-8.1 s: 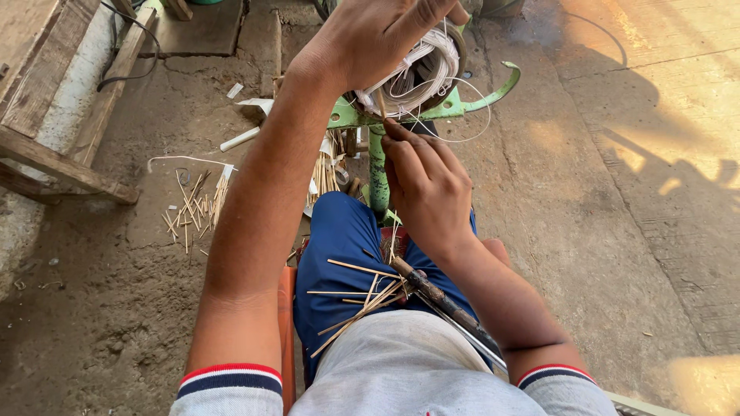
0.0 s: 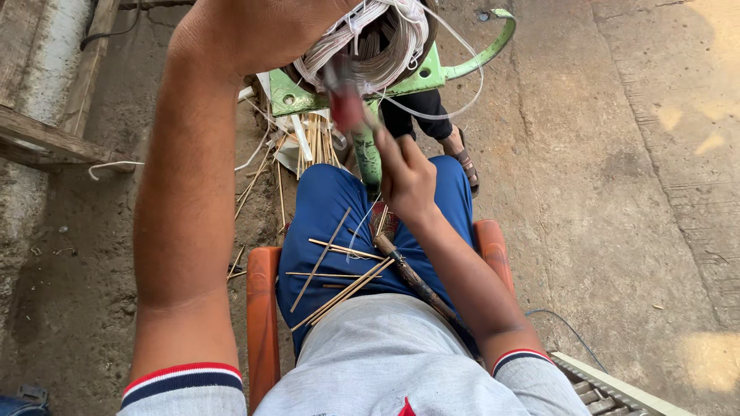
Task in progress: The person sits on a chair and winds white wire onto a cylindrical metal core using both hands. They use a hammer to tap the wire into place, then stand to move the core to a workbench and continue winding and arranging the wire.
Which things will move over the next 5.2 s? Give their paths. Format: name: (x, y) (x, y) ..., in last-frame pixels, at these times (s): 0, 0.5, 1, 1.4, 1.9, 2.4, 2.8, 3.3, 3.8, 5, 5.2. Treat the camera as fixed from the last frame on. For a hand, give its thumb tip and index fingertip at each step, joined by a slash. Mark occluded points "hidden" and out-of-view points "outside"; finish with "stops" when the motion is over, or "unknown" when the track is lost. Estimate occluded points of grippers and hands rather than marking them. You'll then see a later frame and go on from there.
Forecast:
cylindrical metal core with white wire windings: hidden hidden (357, 34) (329, 25) (295, 17) outside (382, 1) (367, 4) outside outside outside
green metal swivel stand: (361, 97) (361, 97) (373, 89) (358, 86) (295, 24) (297, 21) (400, 72) (406, 79) (393, 82) (358, 88) (353, 89)
red-tipped mallet with metal handle: (346, 98) (356, 153) (308, 243) (322, 265) (451, 162) (527, 144) (482, 152) (440, 126) (406, 109) (570, 184) (565, 187)
right hand: (389, 159)/(383, 138) (380, 186)/(372, 170) (374, 267)/(360, 245) (385, 288)/(377, 269) (463, 245)/(464, 219) (478, 212)/(487, 189) (488, 183)/(492, 160) (441, 159)/(433, 136) (465, 141)/(425, 135) (542, 247)/(570, 206) (540, 251)/(566, 214)

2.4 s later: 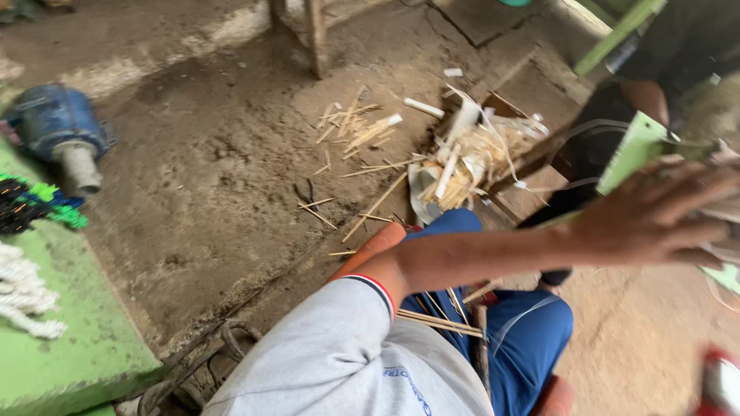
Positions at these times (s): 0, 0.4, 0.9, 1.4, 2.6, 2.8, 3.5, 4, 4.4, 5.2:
cylindrical metal core with white wire windings: (715, 162) outside outside outside (726, 194) (721, 192) outside outside outside outside
green metal swivel stand: (636, 150) (658, 243) (665, 256) (660, 249) (600, 217) (592, 213) (622, 196) (628, 229) stops
red-tipped mallet with metal handle: (719, 384) (672, 351) (681, 309) (711, 287) outside outside (727, 372) (732, 283) (716, 249) outside
left hand: (713, 262)/(733, 215) (672, 241)/(681, 210) (673, 237)/(664, 220) (679, 239)/(669, 231) unknown
right hand: (617, 384)/(634, 375) (661, 376)/(670, 363) (656, 329)/(665, 309) (735, 349)/(721, 318) outside outside (663, 411)/(716, 398) (685, 364)/(729, 349) (666, 332)/(711, 312) (663, 322)/(707, 312)

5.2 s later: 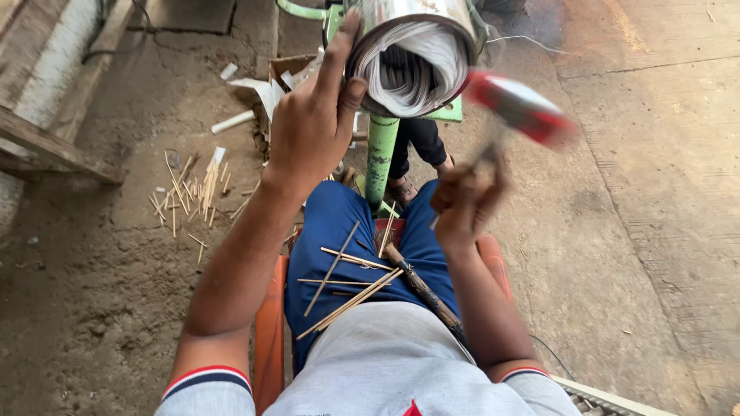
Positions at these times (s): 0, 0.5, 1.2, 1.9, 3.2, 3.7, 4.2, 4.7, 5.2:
cylindrical metal core with white wire windings: (410, 51) (416, 61) (412, 50) (401, 48) (417, 50) (413, 98) stops
red-tipped mallet with metal handle: (518, 110) (437, 87) (413, 95) (412, 105) (421, 99) (393, 210) hidden hidden hidden
left hand: (366, 84)/(347, 23) (369, 83)/(353, 26) (359, 65)/(346, 18) (365, 62)/(343, 27) (386, 62)/(341, 52) (371, 190)/(342, 152) (229, 266)/(225, 267) (234, 295)/(222, 292) (367, 299)/(354, 245)
right hand: (453, 172)/(470, 138) (445, 176)/(437, 162) (415, 175)/(432, 134) (448, 181)/(449, 140) (500, 149)/(447, 142) (451, 233)/(437, 215) (430, 245)/(430, 234) (413, 243)/(413, 225) (391, 274)/(387, 244)

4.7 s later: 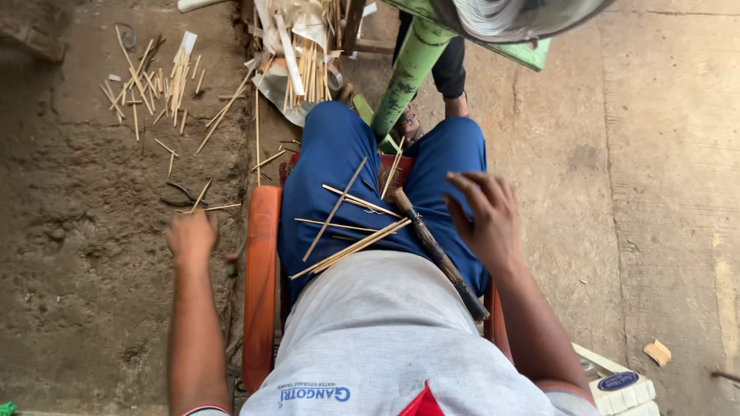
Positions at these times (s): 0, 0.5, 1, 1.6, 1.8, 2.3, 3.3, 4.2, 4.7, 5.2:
cylindrical metal core with white wire windings: (526, 15) (526, 15) (526, 15) (526, 15) (526, 15) (526, 15) (526, 15) outside outside outside
bunch of thin bamboo sticks: (347, 230) (364, 223) (356, 223) (222, 186) (200, 182) (149, 165) (132, 246) stops
thin bamboo stick: (392, 169) (392, 169) (392, 169) (396, 147) (397, 108) (334, 203) hidden hidden hidden hidden
dark wooden rod: (439, 253) (439, 253) (439, 253) (439, 253) (439, 253) (439, 253) (416, 208) (356, 254) stops
left hand: (218, 216)/(204, 211) (372, 242)/(364, 182) (357, 217)/(358, 212) (243, 179)/(253, 184) (212, 177)/(231, 173) (186, 163)/(172, 161) (350, 246)/(339, 198) outside outside (523, 18)/outside
right hand: (443, 196)/(447, 175) (405, 220)/(404, 188) (432, 188)/(425, 169) (402, 158)/(394, 153) (390, 138)/(388, 130) (412, 194)/(425, 176) (443, 209)/(495, 183) (461, 28)/outside (469, 26)/outside (502, 43)/(565, 7)

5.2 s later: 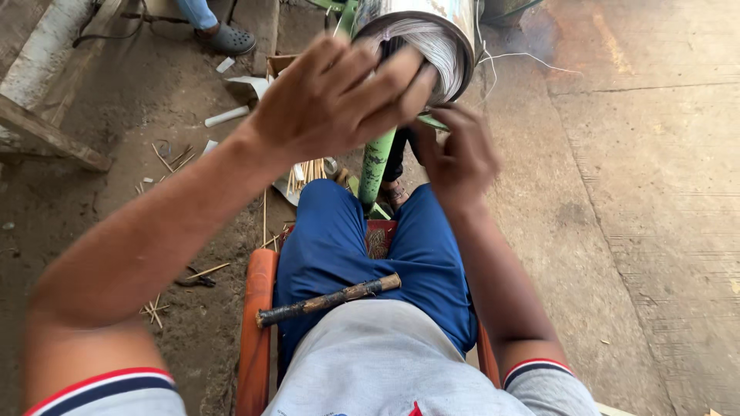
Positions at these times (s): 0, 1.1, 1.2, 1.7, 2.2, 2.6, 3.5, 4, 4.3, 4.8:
cylindrical metal core with white wire windings: (419, 44) (414, 40) (398, 35) (395, 17) (391, 1) (395, 3) (439, 37) (432, 21) (425, 27) (420, 35)
green metal swivel stand: (384, 133) (390, 120) (391, 114) (372, 92) (353, 72) (353, 73) (384, 116) stops
left hand: (400, 96)/(418, 58) (376, 55)/(347, 5) (362, 50)/(322, 5) unknown
right hand: (409, 115)/(439, 89) (441, 178)/(487, 144) (444, 203)/(480, 172) (505, 210)/(532, 189) (483, 109)/(479, 87) (456, 119)/(452, 92) (409, 117)/(412, 88) (410, 121)/(409, 89) (412, 118)/(409, 85) (403, 118)/(408, 85)

